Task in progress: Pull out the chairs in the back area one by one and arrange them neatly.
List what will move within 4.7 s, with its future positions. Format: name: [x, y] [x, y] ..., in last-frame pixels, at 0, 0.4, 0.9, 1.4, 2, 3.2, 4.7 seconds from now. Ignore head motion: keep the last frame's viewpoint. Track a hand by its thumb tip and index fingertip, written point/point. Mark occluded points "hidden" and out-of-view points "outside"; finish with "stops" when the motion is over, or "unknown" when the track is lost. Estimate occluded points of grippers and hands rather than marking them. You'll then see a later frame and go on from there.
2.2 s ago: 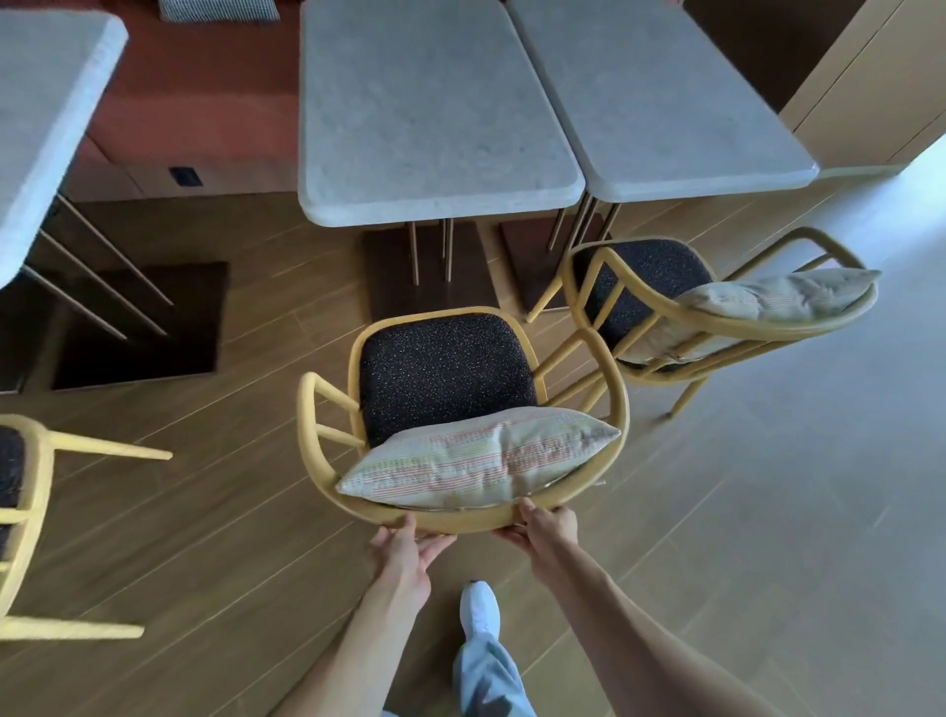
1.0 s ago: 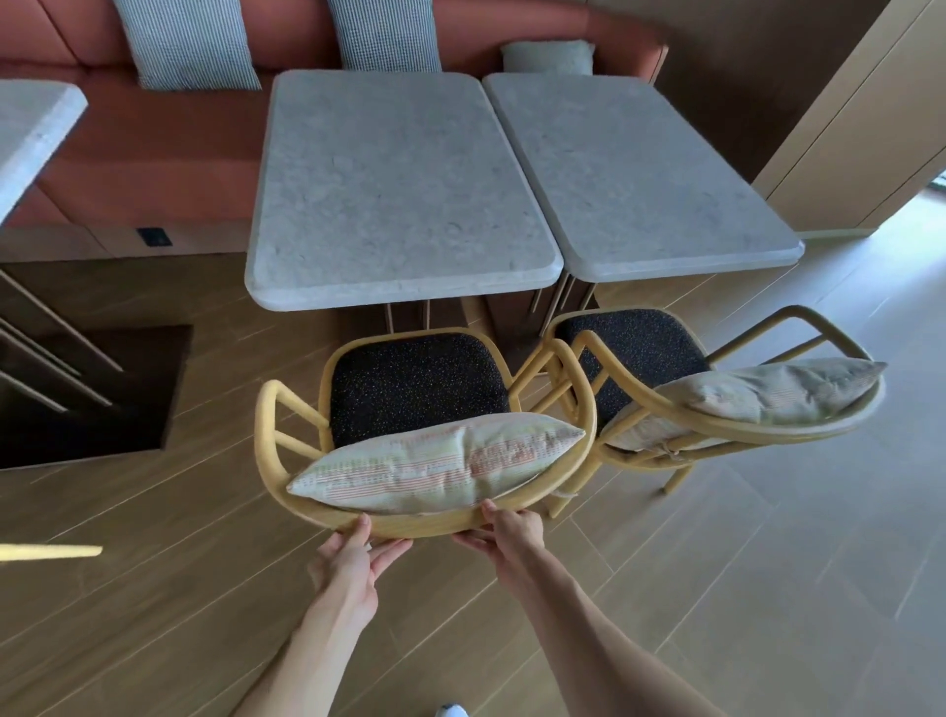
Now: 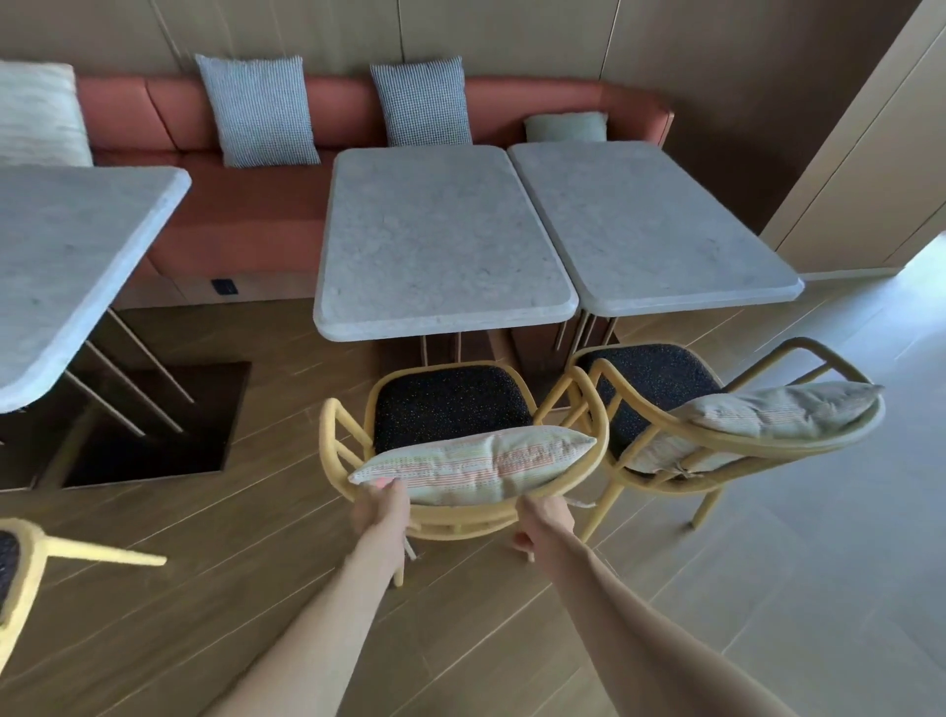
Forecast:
yellow wooden armchair with cushion: [461, 444] [299, 494] stops
yellow wooden armchair with cushion: [15, 579] [15, 579] [15, 579] [15, 579] [15, 579] outside outside
left hand: [399, 481]/[395, 481] [240, 528]/[273, 500] unknown
right hand: [521, 496]/[518, 507] [441, 501]/[405, 501] unknown

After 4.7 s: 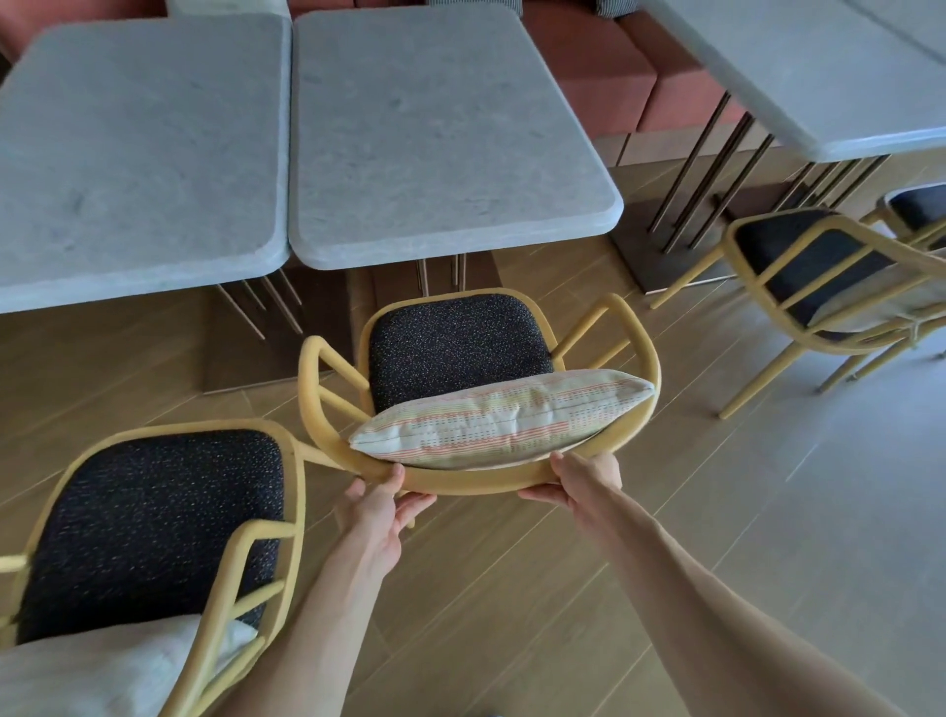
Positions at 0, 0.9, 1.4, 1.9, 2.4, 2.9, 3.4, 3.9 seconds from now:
yellow wooden armchair with cushion: [148, 577] [148, 577] [148, 577] [148, 577] [148, 577] [148, 577] [115, 607] [138, 492]
left hand: [405, 472]/[401, 466] [324, 427]/[339, 423] unknown
right hand: [553, 463]/[559, 456] [482, 389]/[463, 403] unknown

